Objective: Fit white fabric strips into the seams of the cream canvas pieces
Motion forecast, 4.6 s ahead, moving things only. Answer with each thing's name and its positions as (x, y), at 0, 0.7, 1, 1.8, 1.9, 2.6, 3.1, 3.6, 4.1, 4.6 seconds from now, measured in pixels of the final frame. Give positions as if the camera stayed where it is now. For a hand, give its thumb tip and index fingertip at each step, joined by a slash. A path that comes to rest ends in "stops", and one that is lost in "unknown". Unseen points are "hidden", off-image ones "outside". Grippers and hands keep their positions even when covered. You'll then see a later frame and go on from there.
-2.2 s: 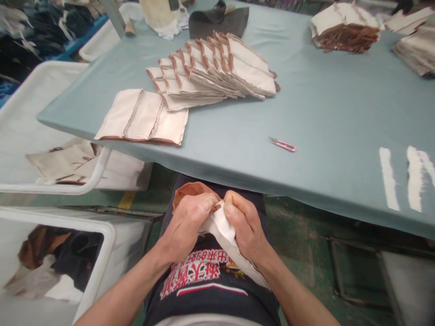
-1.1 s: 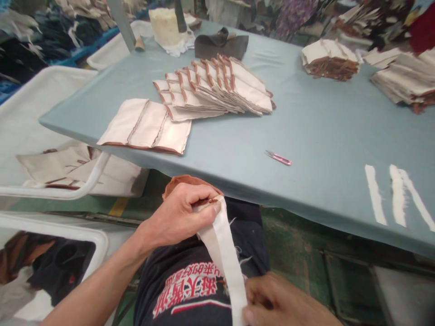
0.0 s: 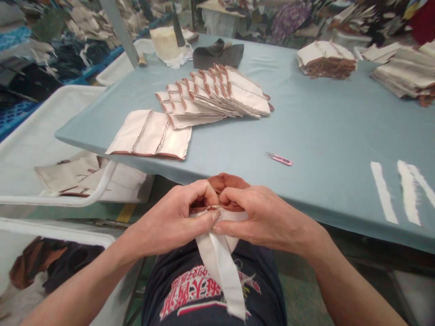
cream canvas piece with brown lining and white strip: (219, 231) (215, 234) (217, 237) (218, 238) (219, 239) (224, 241) (225, 244) (225, 250) (215, 245) (212, 245)
left hand: (213, 213)/(210, 217) (206, 214)/(212, 221) (206, 226)/(222, 225) (212, 234)/(225, 237) (215, 233)/(225, 234) (221, 215)/(204, 242) (226, 234)/(226, 239) (218, 235)/(202, 254) (215, 231)/(200, 240) (226, 250)/(203, 249)
right hand: (217, 221)/(229, 221) (221, 219)/(230, 224) (221, 221)/(233, 232) (224, 220)/(239, 244) (222, 218)/(236, 243) (235, 232)/(233, 244) (236, 231)/(236, 240) (238, 238)/(237, 252) (228, 236)/(239, 250) (237, 231)/(240, 251)

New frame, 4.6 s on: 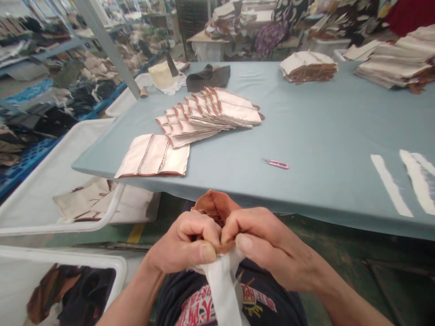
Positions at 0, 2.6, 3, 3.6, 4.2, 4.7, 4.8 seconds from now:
cream canvas piece with brown lining and white strip: (219, 258) (94, 205) stops
cream canvas piece with brown lining: (154, 156) (150, 192) (195, 200) (230, 239) (244, 220) (254, 225) (256, 224)
left hand: (218, 256)/(202, 259) (124, 194)/(145, 187) (165, 192)/(183, 186) (206, 231)/(201, 224) (237, 227)/(240, 229) (244, 233)/(238, 245) (245, 236)/(239, 247)
right hand: (229, 238)/(234, 256) (148, 216)/(157, 221) (211, 240)/(220, 235) (277, 237)/(260, 230) (263, 233)/(255, 231) (255, 233)/(262, 237) (250, 229)/(258, 236)

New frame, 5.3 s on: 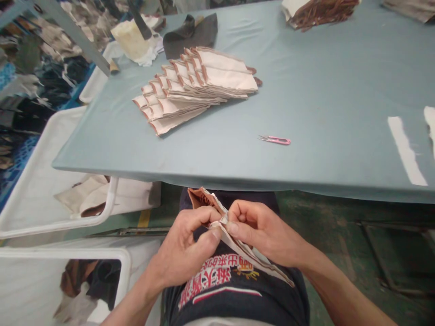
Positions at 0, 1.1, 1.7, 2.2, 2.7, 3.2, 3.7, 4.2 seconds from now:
cream canvas piece with brown lining: (231, 234) (208, 231) (204, 235) (202, 250) (193, 256) (200, 252) (202, 252) (196, 250)
left hand: (221, 228)/(217, 244) (199, 205)/(198, 228) (200, 219)/(189, 241) (196, 228)/(179, 252) (182, 246)/(178, 262) (184, 231)/(185, 245) (185, 236)/(198, 235) (182, 236)/(196, 231)
right hand: (219, 228)/(235, 232) (206, 219)/(214, 227) (209, 230)/(211, 225) (171, 257)/(197, 225) (172, 278)/(213, 248) (206, 229)/(214, 240) (204, 235)/(213, 237) (186, 218)/(213, 230)

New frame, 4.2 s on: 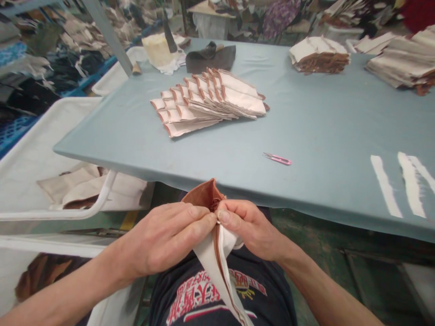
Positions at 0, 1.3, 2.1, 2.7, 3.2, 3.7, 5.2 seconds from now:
cream canvas piece with brown lining: (217, 244) (209, 259) (203, 270) (220, 271) (224, 266) (210, 243) (236, 254)
left hand: (206, 229)/(217, 227) (213, 223)/(199, 234) (203, 240)/(190, 256) (235, 251)/(198, 252) (236, 252)/(192, 258) (180, 197)/(165, 219) (241, 211)/(241, 232)
right hand: (215, 212)/(229, 230) (213, 230)/(233, 250) (212, 242)/(221, 250) (225, 244)/(245, 259) (226, 246)/(235, 247) (245, 213)/(249, 219) (251, 212)/(259, 220)

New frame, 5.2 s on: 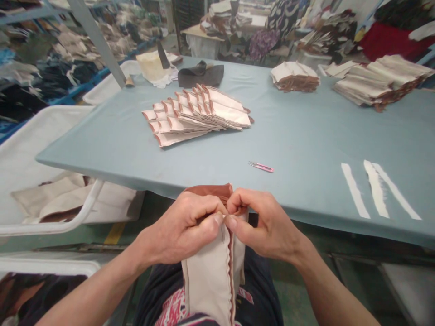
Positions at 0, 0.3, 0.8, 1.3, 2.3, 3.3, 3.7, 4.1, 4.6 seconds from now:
cream canvas piece with brown lining: (214, 255) (210, 262) (201, 267) (203, 267) (203, 256) (198, 263) (204, 263) (209, 258) (226, 272)
left hand: (219, 215)/(220, 235) (223, 226)/(214, 237) (205, 228)/(203, 241) (203, 224)/(212, 231) (197, 223)/(209, 226) (205, 228)/(198, 234) (200, 229)/(187, 241) (187, 237)/(165, 247) (195, 221)/(196, 219)
right hand: (230, 217)/(236, 223) (222, 218)/(232, 229) (217, 228)/(222, 235) (219, 226)/(224, 232) (214, 229)/(222, 233) (216, 227)/(212, 238) (221, 236)/(216, 237) (223, 243)/(230, 230) (243, 263)/(252, 254)

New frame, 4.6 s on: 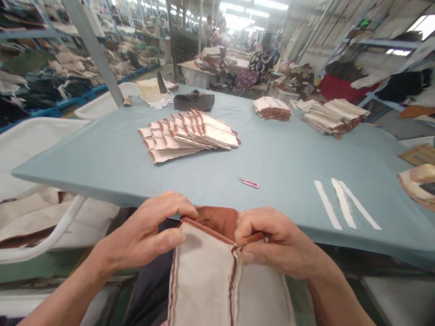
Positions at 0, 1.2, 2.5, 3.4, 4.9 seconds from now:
cream canvas piece with brown lining: (221, 273) (233, 272) (210, 268) (216, 275) (212, 275)
left hand: (193, 230)/(193, 229) (225, 241)/(214, 260) (202, 240)/(200, 263) (196, 244)/(198, 257) (210, 244)/(201, 256)
right hand: (235, 258)/(243, 258) (230, 247)/(231, 255) (218, 240)/(221, 248) (216, 241)/(220, 249) (216, 239)/(224, 247)

